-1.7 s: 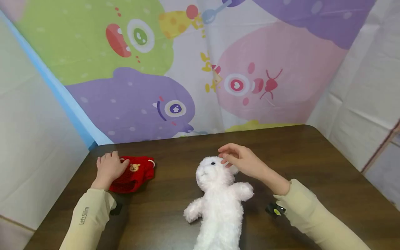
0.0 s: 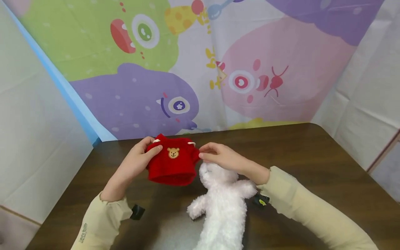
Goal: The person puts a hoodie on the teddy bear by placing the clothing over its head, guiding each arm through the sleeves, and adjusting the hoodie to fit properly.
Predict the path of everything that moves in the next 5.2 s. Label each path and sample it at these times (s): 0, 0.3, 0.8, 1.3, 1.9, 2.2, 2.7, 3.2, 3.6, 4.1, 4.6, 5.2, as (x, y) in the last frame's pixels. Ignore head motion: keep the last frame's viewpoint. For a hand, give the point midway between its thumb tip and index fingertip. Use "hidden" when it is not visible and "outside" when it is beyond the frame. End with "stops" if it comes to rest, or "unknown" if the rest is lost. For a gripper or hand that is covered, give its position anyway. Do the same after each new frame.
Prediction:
red toy hoodie with bear patch: (173, 160) (179, 154) (190, 150) (198, 150) (206, 147) (207, 147) (209, 148) (210, 152) (214, 160) (217, 162) (220, 159) (216, 146)
left hand: (161, 146) (164, 141) (173, 138) (172, 139) (177, 146) (177, 144) (170, 143) (171, 144) (179, 151) (200, 169) (204, 167) (197, 144)
right hand: (198, 152) (200, 148) (205, 141) (218, 132) (224, 134) (227, 134) (237, 138) (240, 140) (241, 144) (228, 166) (233, 162) (229, 141)

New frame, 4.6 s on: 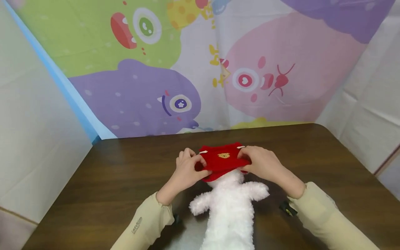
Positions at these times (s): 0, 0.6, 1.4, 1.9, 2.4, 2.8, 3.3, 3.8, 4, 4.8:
red toy hoodie with bear patch: (223, 160) (218, 146) (219, 147) (222, 146) (218, 145) (213, 142) (217, 144) (218, 147) (217, 151) (218, 145)
white teddy bear: (230, 206) (230, 206) (230, 206) (226, 202) (224, 202) (218, 200) (223, 200) (224, 199) (226, 201) (236, 196)
left hand: (206, 168) (199, 144) (204, 157) (210, 160) (211, 159) (206, 158) (204, 157) (203, 157) (204, 157) (198, 160)
right hand: (236, 162) (232, 141) (235, 151) (238, 155) (229, 157) (231, 157) (230, 151) (221, 165) (221, 171) (227, 166)

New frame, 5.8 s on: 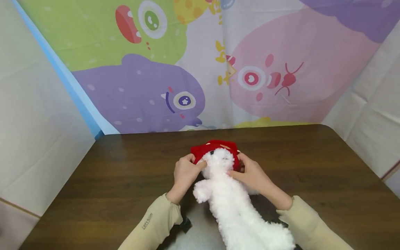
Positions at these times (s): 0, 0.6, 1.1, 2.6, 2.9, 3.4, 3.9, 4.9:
red toy hoodie with bear patch: (218, 147) (222, 146) (222, 146) (219, 165) (221, 165) (224, 164) stops
white teddy bear: (230, 199) (226, 196) (226, 197) (231, 201) (233, 201) (235, 199) (239, 199) (236, 200)
left hand: (198, 163) (204, 157) (211, 157) (206, 182) (199, 165) (204, 160) (210, 157) (205, 161)
right hand: (227, 166) (232, 161) (230, 154) (227, 174) (232, 160) (233, 154) stops

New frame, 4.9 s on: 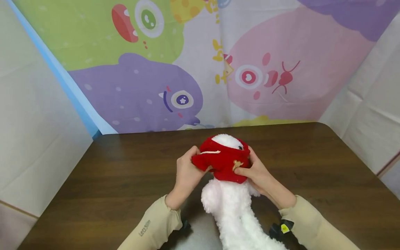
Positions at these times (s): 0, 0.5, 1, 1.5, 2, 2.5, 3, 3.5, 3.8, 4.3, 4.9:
white teddy bear: (234, 198) (231, 195) (234, 193) (224, 194) (221, 194) (221, 192) (219, 194) stops
left hand: (204, 159) (205, 162) (208, 149) (203, 151) (198, 159) (203, 154) (205, 151) (208, 156) (206, 155) (207, 154) (202, 151)

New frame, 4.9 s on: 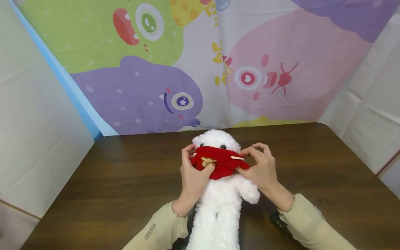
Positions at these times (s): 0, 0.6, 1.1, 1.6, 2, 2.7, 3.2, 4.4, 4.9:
red toy hoodie with bear patch: (219, 161) (217, 163) (225, 163) (223, 163) (226, 164) (228, 172) (227, 173) (226, 166) (228, 172)
white teddy bear: (217, 192) (218, 193) (226, 192) (228, 193) (229, 194) (231, 195) (231, 196) (231, 191) (233, 194)
left hand: (202, 152) (204, 153) (210, 158) (211, 155) (214, 155) (216, 166) (213, 166) (207, 163) (212, 166)
right hand: (233, 156) (230, 169) (236, 160) (228, 155) (229, 153) (232, 164) (231, 166) (237, 168) (237, 167)

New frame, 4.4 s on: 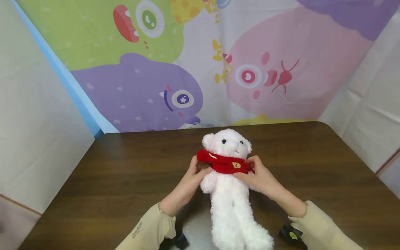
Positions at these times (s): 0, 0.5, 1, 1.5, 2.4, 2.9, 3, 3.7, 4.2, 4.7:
red toy hoodie with bear patch: (226, 164) (227, 170) (231, 160) (229, 156) (220, 159) (217, 155) (217, 155) (213, 153) (210, 145) (211, 148)
white teddy bear: (231, 189) (232, 192) (239, 185) (236, 184) (224, 180) (221, 177) (221, 177) (218, 176) (214, 165) (215, 164)
left hand: (207, 161) (212, 164) (215, 169) (213, 169) (215, 164) (210, 163) (210, 162) (207, 161) (197, 153) (197, 151)
right hand: (237, 166) (237, 165) (244, 155) (243, 155) (240, 149) (244, 148) (247, 149) (239, 153) (231, 163) (228, 174)

